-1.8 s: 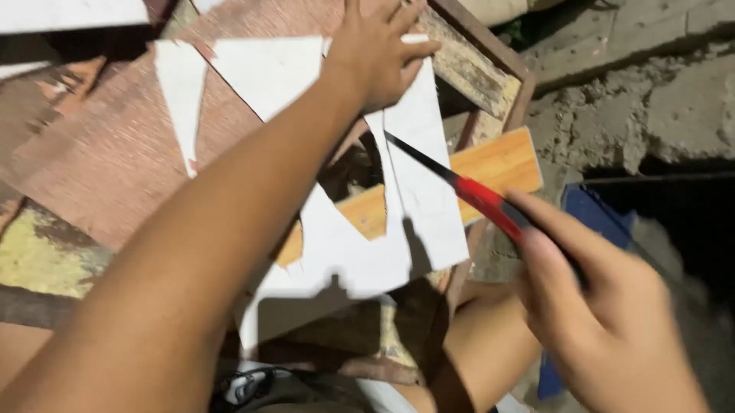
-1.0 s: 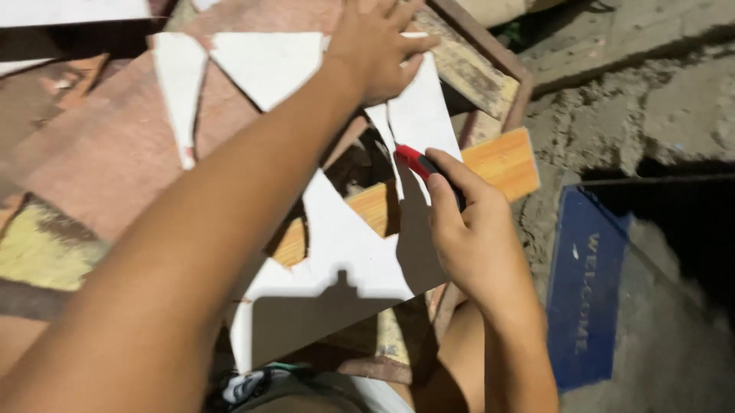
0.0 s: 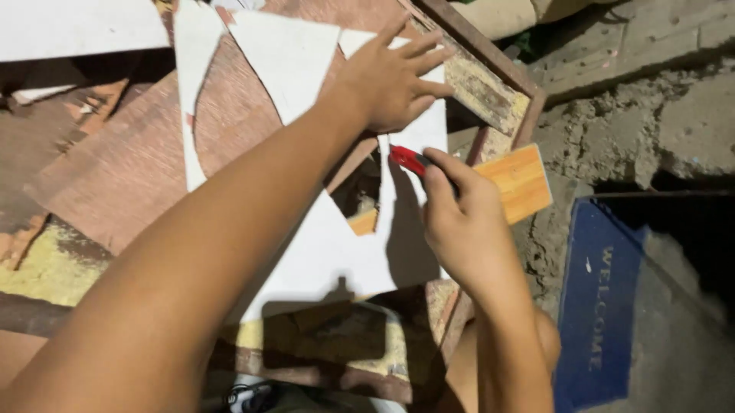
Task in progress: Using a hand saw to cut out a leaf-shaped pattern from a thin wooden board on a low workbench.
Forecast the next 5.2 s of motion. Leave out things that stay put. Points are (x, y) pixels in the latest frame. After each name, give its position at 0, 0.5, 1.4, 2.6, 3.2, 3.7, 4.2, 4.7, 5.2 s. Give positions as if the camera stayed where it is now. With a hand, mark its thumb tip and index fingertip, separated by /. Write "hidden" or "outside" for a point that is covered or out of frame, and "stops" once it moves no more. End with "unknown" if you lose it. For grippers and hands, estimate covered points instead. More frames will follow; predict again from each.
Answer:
folding hand saw with red and black handle: (407, 158) (399, 143) (403, 147) (449, 174) (475, 214) (471, 223) (465, 232) (433, 201) (395, 171)
thin white board with leaf-shaped cutouts: (316, 166) (318, 173) (316, 170) (316, 166) (315, 172) (304, 150) (310, 153) (307, 152) (299, 149)
left hand: (441, 104)/(456, 92) (437, 104)/(450, 95) (408, 75)/(414, 77) (408, 81)/(413, 94) (424, 91)/(431, 89) (432, 115)/(449, 102) (436, 113)/(444, 103) (432, 112)/(448, 101) (433, 110)/(449, 93)
right hand: (432, 169)/(424, 152) (424, 150)/(409, 142) (422, 156)/(420, 140) (507, 196)/(486, 180) (536, 255)/(511, 216) (511, 264)/(494, 217) (489, 285)/(488, 228) (450, 234)/(450, 193) (403, 191)/(404, 161)

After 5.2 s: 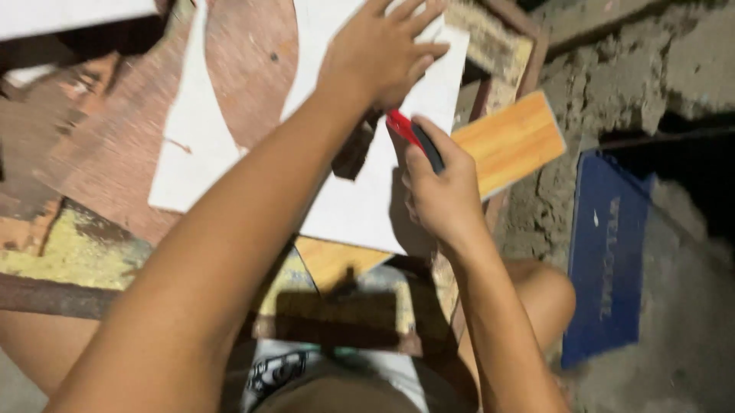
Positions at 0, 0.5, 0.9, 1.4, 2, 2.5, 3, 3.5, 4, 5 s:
folding hand saw with red and black handle: (402, 126) (419, 140) (433, 140) (423, 149) (423, 129) (413, 131) (452, 110) (570, 155) (638, 223) (461, 197)
thin white board with leaf-shaped cutouts: (301, 117) (299, 111) (317, 115) (322, 115) (320, 91) (324, 85) (320, 86) (323, 75) (325, 71) (321, 92)
left hand: (435, 61)/(450, 43) (412, 108)/(402, 73) (387, 187)/(381, 145) (383, 183)/(380, 148) (374, 152)/(361, 151) (385, 140)/(378, 94) (383, 143)/(379, 88) (385, 139)/(380, 82) (387, 136)/(380, 80) (385, 138)/(393, 88)
right hand: (413, 146)/(410, 116) (431, 159)/(428, 135) (455, 166)/(453, 135) (432, 172)/(433, 148) (442, 148)/(436, 126) (414, 158)/(423, 120) (475, 105)/(475, 79) (620, 199)/(602, 156) (653, 298)/(679, 245) (476, 236)/(477, 190)

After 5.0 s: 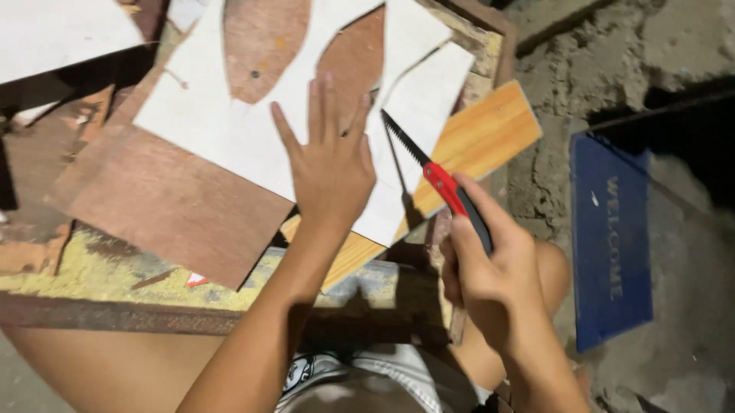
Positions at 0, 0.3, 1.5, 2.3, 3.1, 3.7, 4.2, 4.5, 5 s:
folding hand saw with red and black handle: (440, 180) (384, 110) (633, 184) (491, 241) (373, 114) (458, 106) (521, 261) (522, 268) (468, 209)
left hand: (367, 134)/(369, 86) (369, 135)/(366, 83) (366, 135)/(349, 130) (357, 130)/(358, 82) (361, 140)/(356, 83) (373, 148)/(366, 138) (356, 132)/(337, 115) (358, 132)/(335, 107) (351, 142)/(335, 90)
right hand: (456, 214)/(456, 172) (390, 126)/(383, 102) (672, 262)/(640, 183) (529, 305)/(519, 239) (375, 138)/(370, 106) (487, 138)/(489, 102) (563, 323)/(557, 267) (553, 319)/(543, 264) (493, 257)/(484, 208)

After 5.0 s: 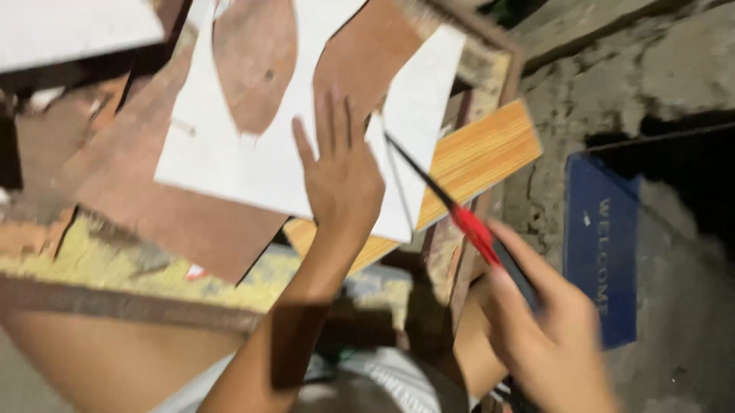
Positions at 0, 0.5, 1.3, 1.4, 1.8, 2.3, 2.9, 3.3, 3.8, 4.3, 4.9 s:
folding hand saw with red and black handle: (469, 225) (398, 170) (443, 215) (442, 235) (429, 256) (450, 235) (382, 212) (399, 245) (533, 235) (458, 283) (478, 297)
thin white board with leaf-shaped cutouts: (308, 106) (302, 113) (342, 145) (344, 159) (357, 186) (380, 172) (295, 148) (328, 184) (320, 107) (306, 72) (285, 89)
left hand: (357, 153)/(344, 103) (368, 158)/(358, 121) (411, 211)/(398, 189) (412, 220)/(399, 198) (414, 246)/(403, 238) (425, 238)/(413, 240) (363, 208)/(347, 214) (371, 240)/(357, 257) (366, 149)/(349, 163) (358, 123)/(361, 85) (353, 127)/(353, 81)
right hand: (492, 273)/(484, 225) (414, 187)/(415, 159) (460, 267)/(466, 243) (465, 275)/(470, 253) (444, 299)/(455, 280) (442, 307)/(465, 267) (468, 252)/(472, 231) (401, 251)/(395, 276) (524, 257)/(518, 236) (470, 308)/(460, 258) (488, 321)/(470, 270)

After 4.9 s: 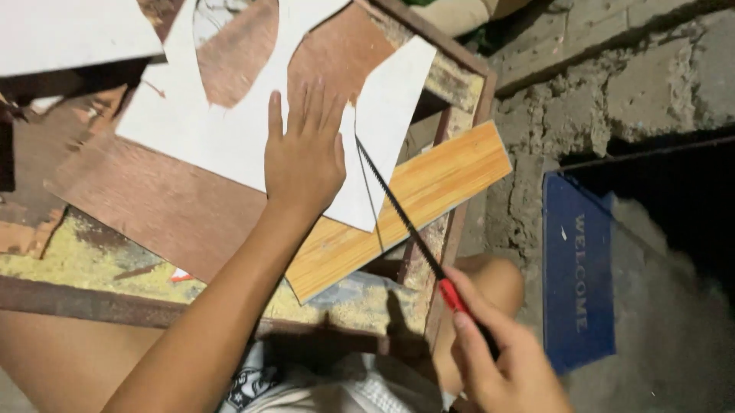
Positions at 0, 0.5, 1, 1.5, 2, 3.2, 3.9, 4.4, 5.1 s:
folding hand saw with red and black handle: (450, 295) (507, 226) (544, 131) (527, 25) (517, 177) (542, 124) (541, 128) (392, 146) (391, 154)
thin white board with leaf-shaped cutouts: (276, 98) (270, 103) (276, 92) (279, 98) (278, 81) (287, 83) (301, 94) (304, 104) (305, 95)
left hand: (339, 136)/(340, 92) (340, 133)/(340, 90) (341, 133)/(341, 89) (342, 137)/(344, 91) (345, 140)/(340, 91) (347, 140)/(357, 96) (357, 141)/(363, 102) (360, 142)/(367, 99) (361, 142)/(371, 102)
right hand: (458, 316)/(444, 270) (526, 236)/(490, 197) (563, 137)/(517, 126) (503, 65)/(456, 48) (576, 224)/(540, 120) (604, 125)/(551, 97) (600, 124)/(545, 100) (406, 151)/(395, 135) (393, 170)/(389, 146)

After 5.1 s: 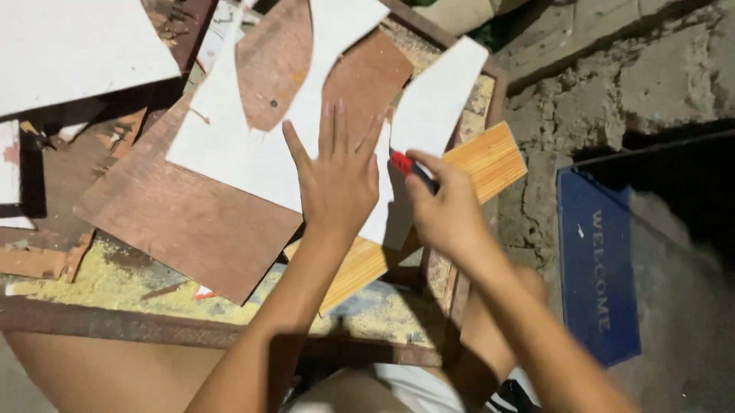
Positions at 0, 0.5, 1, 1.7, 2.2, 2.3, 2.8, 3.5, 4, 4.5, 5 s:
folding hand saw with red and black handle: (403, 163) (427, 189) (487, 191) (483, 302) (503, 255) (501, 250) (516, 242) (518, 235) (473, 214) (393, 158) (401, 176)
thin white board with leaf-shaped cutouts: (316, 109) (343, 127) (363, 140) (302, 108) (294, 110) (293, 109) (295, 141) (298, 117) (300, 127) (304, 116) (318, 115)
left hand: (373, 152)/(381, 112) (386, 187)/(392, 148) (398, 203)/(383, 179) (366, 155)/(359, 108) (365, 156)/(358, 108) (364, 155)/(357, 107) (367, 161)/(361, 113) (366, 161)/(362, 110) (368, 166)/(363, 116) (370, 169)/(363, 116) (375, 180)/(372, 134)
right hand: (406, 180)/(401, 155) (425, 205)/(433, 184) (498, 217)/(499, 208) (518, 344)/(503, 291) (534, 295)/(512, 240) (532, 283)/(507, 233) (548, 271)/(521, 218) (557, 263)/(520, 211) (501, 228)/(474, 188) (398, 172)/(394, 150) (408, 186)/(403, 169)

